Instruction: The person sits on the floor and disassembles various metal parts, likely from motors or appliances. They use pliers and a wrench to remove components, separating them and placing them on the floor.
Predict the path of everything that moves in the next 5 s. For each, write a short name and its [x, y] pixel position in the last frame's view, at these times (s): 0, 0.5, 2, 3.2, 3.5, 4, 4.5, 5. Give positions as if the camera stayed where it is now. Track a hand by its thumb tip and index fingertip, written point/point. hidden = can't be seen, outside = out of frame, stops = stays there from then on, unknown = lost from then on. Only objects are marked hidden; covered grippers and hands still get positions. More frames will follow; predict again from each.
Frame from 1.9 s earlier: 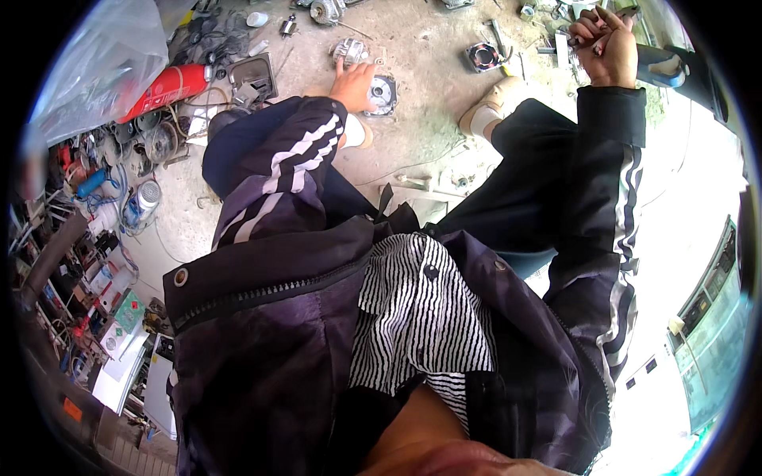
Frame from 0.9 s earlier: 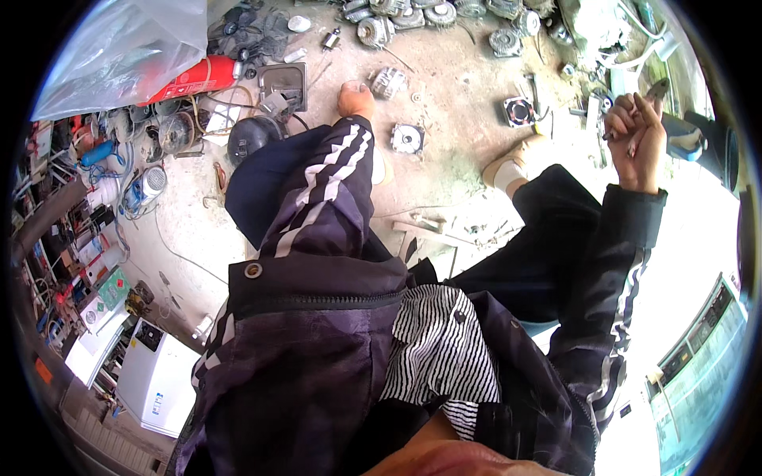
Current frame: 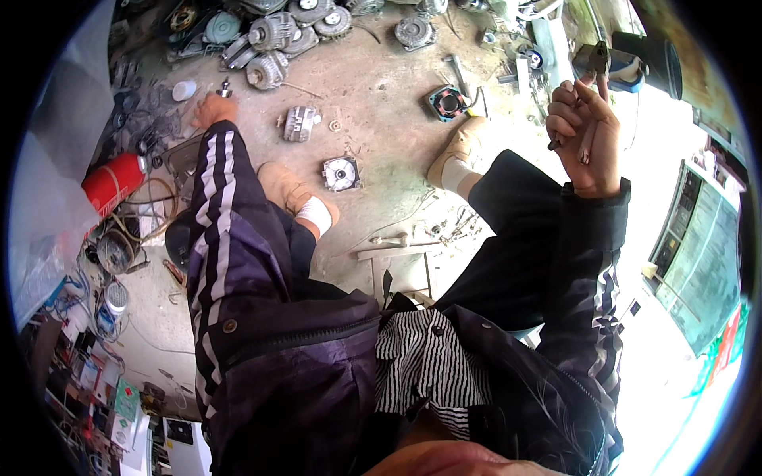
metal pliers: [596, 86] [608, 97] [591, 108] [653, 152] [658, 137] [655, 110] [652, 117] [639, 100]
small metal rotor with shaft: [224, 90] [230, 95] [467, 178] [505, 74] [497, 45] stops
left hand: [234, 98]/[212, 98] [238, 101]/[216, 107] [449, 185]/[451, 165] [513, 77]/[495, 79] [441, 100]/[435, 100] [366, 149]/[362, 150] [274, 113]/[281, 129] [292, 100]/[302, 111]
right hand: [579, 86]/[581, 81] [595, 95]/[589, 85] [607, 81]/[605, 92] [669, 147]/[666, 152] [671, 133]/[668, 138] [664, 107]/[662, 112] [661, 106]/[659, 112] [644, 83]/[644, 93]

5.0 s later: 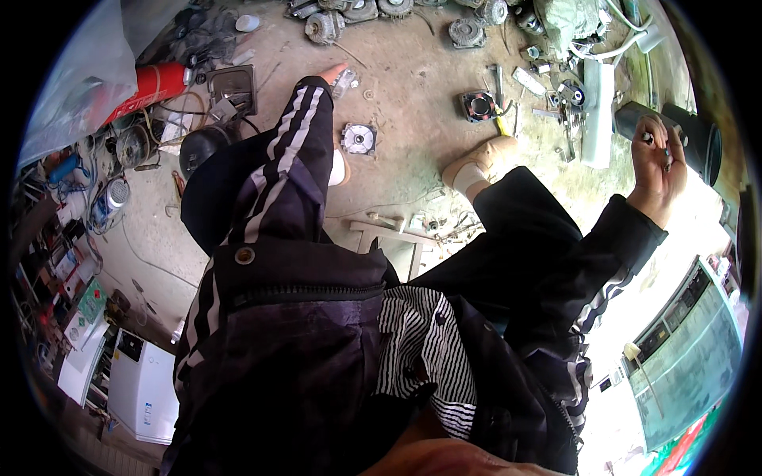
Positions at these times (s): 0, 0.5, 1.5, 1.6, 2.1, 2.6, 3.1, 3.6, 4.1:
metal pliers: [662, 145] [663, 154] [631, 121] [648, 144] [567, 181] [521, 186] hidden hidden hidden
round grey electric motor: [344, 82] [365, 72] [574, 193] [557, 151] [556, 147] [580, 149] [580, 101] [605, 89] [504, 29]
small silver wrench: [516, 119] [516, 119] [516, 119] [516, 119] [516, 119] [516, 119] [516, 119] [564, 97] [659, 63]
left hand: [346, 62]/[352, 76] [359, 51]/[354, 64] outside/[476, 45] outside/[458, 33] [377, 13]/[407, 18] [388, 17]/[414, 40] [375, 17]/[392, 38] outside/[439, 22] [488, 35]/outside
right hand: [671, 130]/[668, 140] [671, 131]/[668, 143] [655, 111]/[650, 123] [671, 133]/[664, 145] [550, 191]/[549, 193] [510, 194]/[510, 199] [503, 126]/[512, 127] [527, 142]/[527, 147] [651, 69]/[639, 57]

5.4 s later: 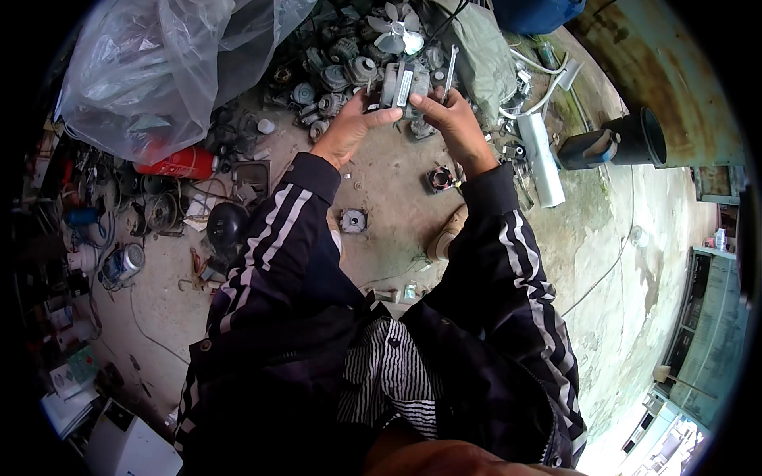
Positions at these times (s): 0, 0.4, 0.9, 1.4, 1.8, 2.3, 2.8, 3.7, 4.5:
round grey electric motor: [402, 86] [417, 99] [399, 89] [351, 66] [352, 66] [360, 67] [348, 72] [348, 71] [340, 70]
small silver wrench: [450, 71] [460, 77] [435, 68] [398, 90] [385, 103] [373, 115] [359, 125] [355, 135] [382, 123]
left hand: [399, 112]/[396, 83] [349, 94]/[326, 78] [367, 83]/[388, 93] [340, 74]/[353, 64] [335, 66]/[357, 62] [332, 67]/[364, 56] [313, 61]/[355, 57] [327, 69]/[353, 56] [313, 66]/[342, 57]
right hand: [414, 99]/[424, 95] [408, 122]/[445, 89] [393, 110]/[432, 71] [411, 108]/[391, 114] [398, 116]/[383, 130] [379, 131]/[368, 141] [365, 142]/[357, 151] [354, 135]/[340, 148] [400, 120]/[373, 110]

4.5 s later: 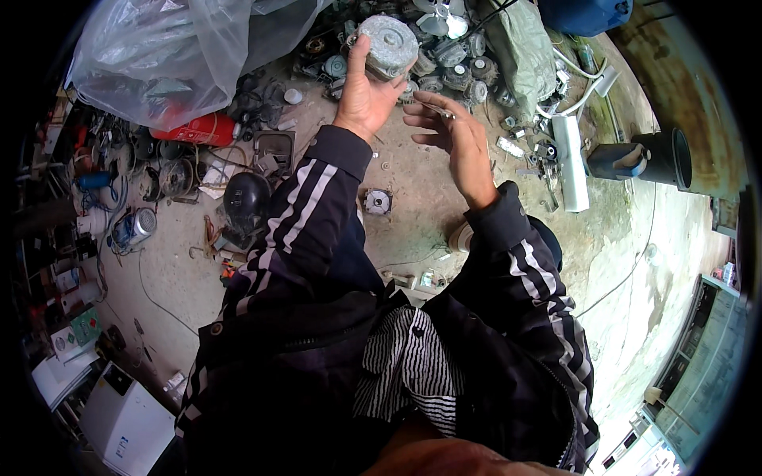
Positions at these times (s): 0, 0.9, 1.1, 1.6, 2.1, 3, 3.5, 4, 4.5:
round grey electric motor: [387, 46] [398, 51] [401, 52] [406, 57] [409, 64] [409, 66] [394, 55] [404, 56] [405, 60]
small silver wrench: [433, 109] [403, 121] [406, 119] [411, 104] [411, 107] [413, 111] [412, 126] [411, 124] [413, 115]
left hand: [359, 39]/[388, 32] [367, 42]/[402, 40] [370, 43]/[407, 41] [373, 45]/[412, 43] [388, 49]/[417, 53] [387, 46]/[417, 56] [369, 41]/[401, 45] [379, 45]/[414, 47] [377, 46]/[407, 46]
right hand: [451, 109]/[422, 93] [408, 127]/[399, 119] [409, 125]/[397, 116] [413, 114]/[399, 120] [412, 115]/[405, 130] [420, 117]/[417, 135] [415, 115]/[394, 123] [415, 112]/[390, 114] [413, 119]/[399, 130]

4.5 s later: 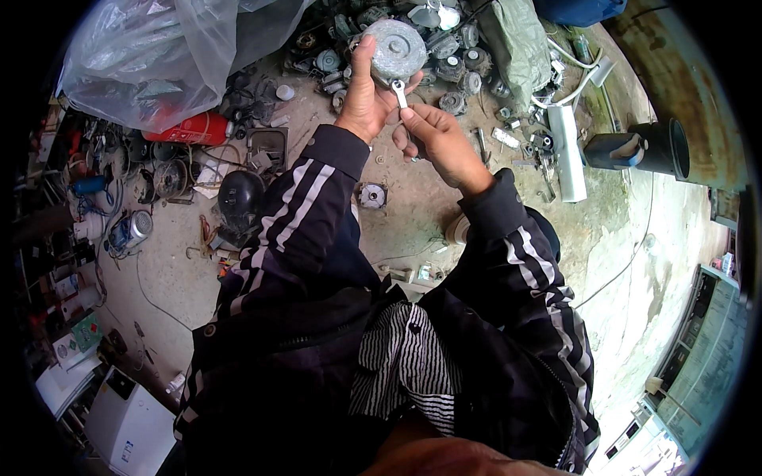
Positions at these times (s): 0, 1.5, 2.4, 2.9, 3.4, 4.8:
small silver wrench: [404, 107] [398, 120] [403, 122] [393, 121] [407, 106] [412, 106]
right hand: [404, 111]/[390, 122] [403, 107]/[379, 107] [405, 111]/[382, 109] [406, 100]/[378, 106] [406, 108]/[396, 125] [409, 107]/[401, 125]

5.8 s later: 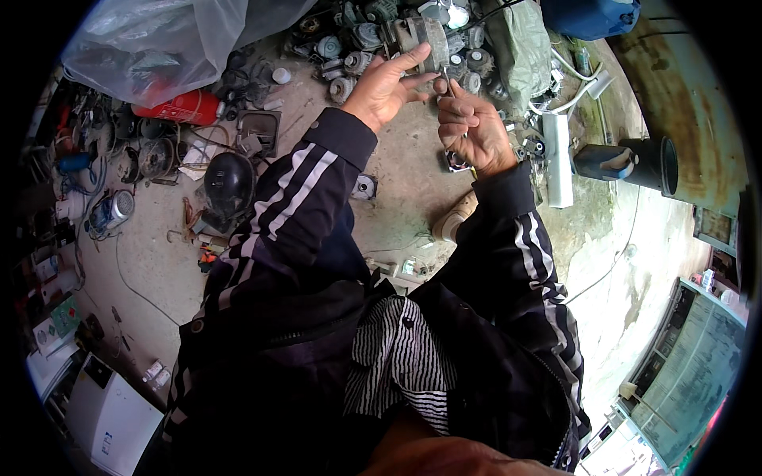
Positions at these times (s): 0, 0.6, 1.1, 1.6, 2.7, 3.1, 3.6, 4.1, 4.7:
round grey electric motor: [420, 45] [418, 48] [420, 47] [441, 43] [436, 55] [438, 65] [437, 65] [433, 61] [429, 60]
small silver wrench: [448, 82] [450, 81] [448, 79] [462, 77] [472, 91] [469, 100] [468, 96] [468, 88] [464, 83]
left hand: [421, 48]/[425, 48] [409, 38]/[419, 42] [403, 35]/[427, 45] [416, 46]/[449, 75] [441, 81]/[418, 32] [445, 94]/[423, 34] [448, 92]/[421, 37] [442, 85]/[411, 41] [439, 77]/[415, 44]
right hand: [457, 81]/[443, 86] [457, 85]/[444, 89] [458, 81]/[441, 92] [474, 79]/[456, 87] [475, 104]/[472, 112] [472, 109]/[472, 118] [470, 105]/[471, 106] [470, 101]/[469, 112] [465, 96]/[463, 98]

